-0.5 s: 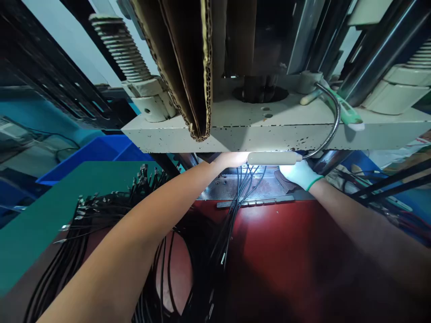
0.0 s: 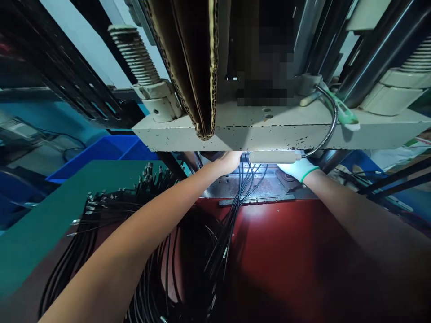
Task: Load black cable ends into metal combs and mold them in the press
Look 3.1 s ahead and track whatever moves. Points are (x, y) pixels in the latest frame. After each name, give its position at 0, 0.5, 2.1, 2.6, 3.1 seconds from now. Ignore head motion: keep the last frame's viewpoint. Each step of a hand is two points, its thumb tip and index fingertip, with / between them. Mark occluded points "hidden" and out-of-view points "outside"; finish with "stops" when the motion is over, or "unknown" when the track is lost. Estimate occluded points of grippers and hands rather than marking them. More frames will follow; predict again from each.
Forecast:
right hand: (273, 156)/(271, 156) (272, 158)/(272, 159) (262, 158)/(261, 155) (247, 155)/(247, 151) (298, 221)/(303, 223)

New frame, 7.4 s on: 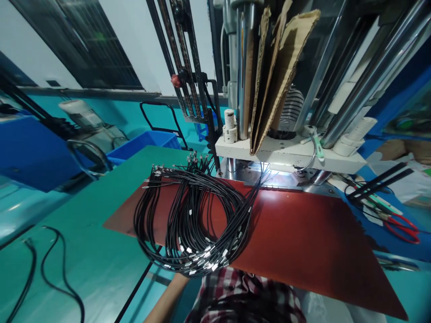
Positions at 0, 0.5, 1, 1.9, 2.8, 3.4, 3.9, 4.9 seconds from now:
long metal comb bar: (277, 188) (277, 188) (277, 188) (277, 188) (277, 188) (277, 188) (277, 188) (285, 199)
small bunch of black cables with metal ends: hidden hidden (157, 261) (84, 286) (259, 257) (312, 248) (321, 270) (329, 281)

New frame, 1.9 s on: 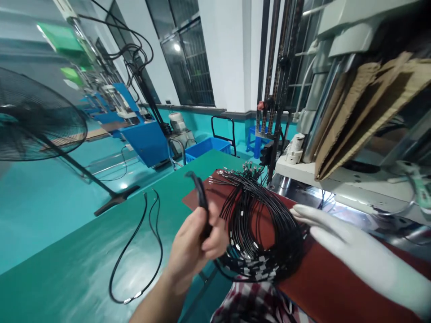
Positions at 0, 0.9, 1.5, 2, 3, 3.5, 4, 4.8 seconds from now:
long metal comb bar: (344, 224) (344, 224) (344, 224) (344, 224) (356, 241) (352, 232) (354, 234) (354, 240)
small bunch of black cables with metal ends: (207, 235) (326, 289) outside outside outside outside outside outside
left hand: (205, 212)/(212, 227) (373, 227)/(372, 226) (323, 206)/(329, 212) (312, 212)/(314, 213) (362, 240)/(349, 250) (357, 237)/(342, 244) (357, 241)/(340, 246) (355, 244)/(340, 249)

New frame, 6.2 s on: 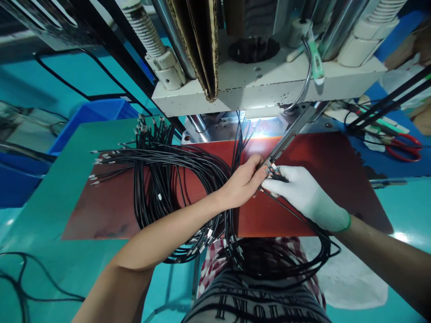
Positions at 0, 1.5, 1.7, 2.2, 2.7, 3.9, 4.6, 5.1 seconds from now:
long metal comb bar: (281, 145) (276, 151) (277, 150) (277, 153) (280, 161) (284, 162) (280, 160) (288, 160)
small bunch of black cables with metal ends: (325, 249) (329, 245) (331, 245) (333, 247) stops
left hand: (274, 167)/(263, 174) (270, 164)/(260, 173) (269, 163)/(260, 173) (270, 165)/(261, 175) (273, 170)/(262, 180) (276, 173)/(265, 181) (272, 168)/(263, 178) (277, 177)/(265, 183)
right hand: (263, 181)/(271, 191) (279, 172)/(280, 169) (279, 173)/(282, 168) (288, 184)/(284, 182) (288, 172)/(286, 189) (280, 176)/(281, 184) (285, 172)/(286, 171) (287, 169)/(295, 185)

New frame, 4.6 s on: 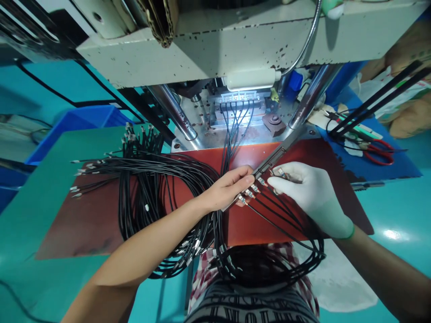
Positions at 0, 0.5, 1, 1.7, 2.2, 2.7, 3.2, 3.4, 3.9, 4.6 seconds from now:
long metal comb bar: (264, 168) (272, 168) (269, 171) (268, 172) (270, 175) (268, 175) (265, 176) (265, 176) (265, 175) (262, 177)
left hand: (256, 176)/(250, 185) (262, 185)/(251, 190) (260, 182)/(252, 189) stops
right hand: (270, 179)/(271, 178) (271, 176)/(280, 191) (285, 179)/(287, 173) (282, 173)/(286, 188) (304, 168)/(286, 180) (291, 175)/(291, 188) (290, 174)/(289, 181) (289, 173)/(290, 181) (290, 171)/(293, 182) (282, 178)/(282, 177)

